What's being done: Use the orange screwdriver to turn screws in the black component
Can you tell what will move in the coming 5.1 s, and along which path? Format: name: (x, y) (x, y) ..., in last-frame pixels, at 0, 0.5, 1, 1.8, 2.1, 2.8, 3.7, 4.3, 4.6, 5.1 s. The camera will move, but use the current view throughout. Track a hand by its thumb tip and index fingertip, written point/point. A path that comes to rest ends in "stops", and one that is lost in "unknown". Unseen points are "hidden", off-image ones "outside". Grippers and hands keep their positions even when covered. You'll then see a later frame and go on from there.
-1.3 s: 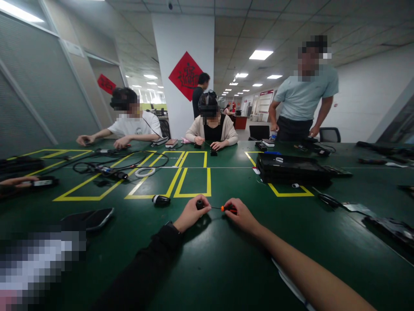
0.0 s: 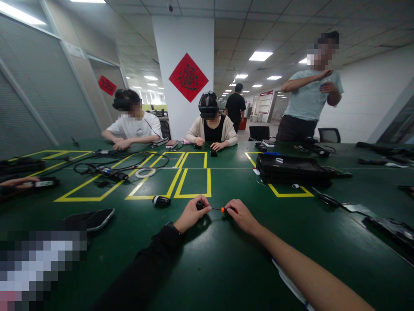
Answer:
right hand: (229, 209)/(226, 212) (228, 211)/(226, 210) (227, 213)/(226, 209) (228, 209)/(225, 210) (227, 212)/(225, 209) (143, 251)/(126, 230) (183, 197)/(179, 189) (226, 205)/(223, 206) (227, 204)/(223, 204) (227, 207)/(226, 201)

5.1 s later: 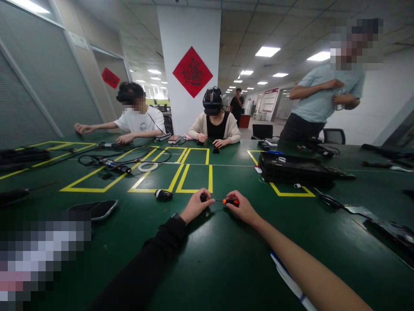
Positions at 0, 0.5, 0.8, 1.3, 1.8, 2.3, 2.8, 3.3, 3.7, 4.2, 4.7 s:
orange and black screwdriver: (228, 201) (227, 202) (227, 202) (227, 202) (227, 202) (228, 202) (227, 202) (228, 203) (226, 203) (223, 211) (225, 208)
right hand: (229, 204)/(227, 198) (229, 203)/(226, 202) (229, 201)/(225, 202) (228, 204)/(225, 199) (228, 204)/(226, 201) (228, 204)/(226, 201) (230, 204)/(226, 202) (229, 205)/(226, 202) (228, 206)/(224, 202) (221, 213)/(219, 208) (225, 211)/(222, 207)

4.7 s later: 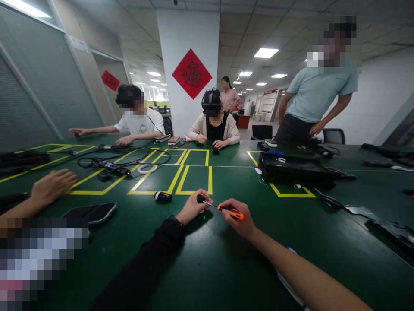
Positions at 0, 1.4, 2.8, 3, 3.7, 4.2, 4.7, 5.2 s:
orange and black screwdriver: (224, 210) (228, 205) (230, 201) (229, 202) (228, 202) (227, 201) (226, 205) (226, 206)
right hand: (224, 213)/(221, 208) (228, 207)/(226, 203) (230, 204)/(227, 200) (229, 204)/(227, 200) (228, 205)/(226, 200) (231, 200)/(226, 198) (228, 206)/(224, 204) (228, 205)/(224, 207)

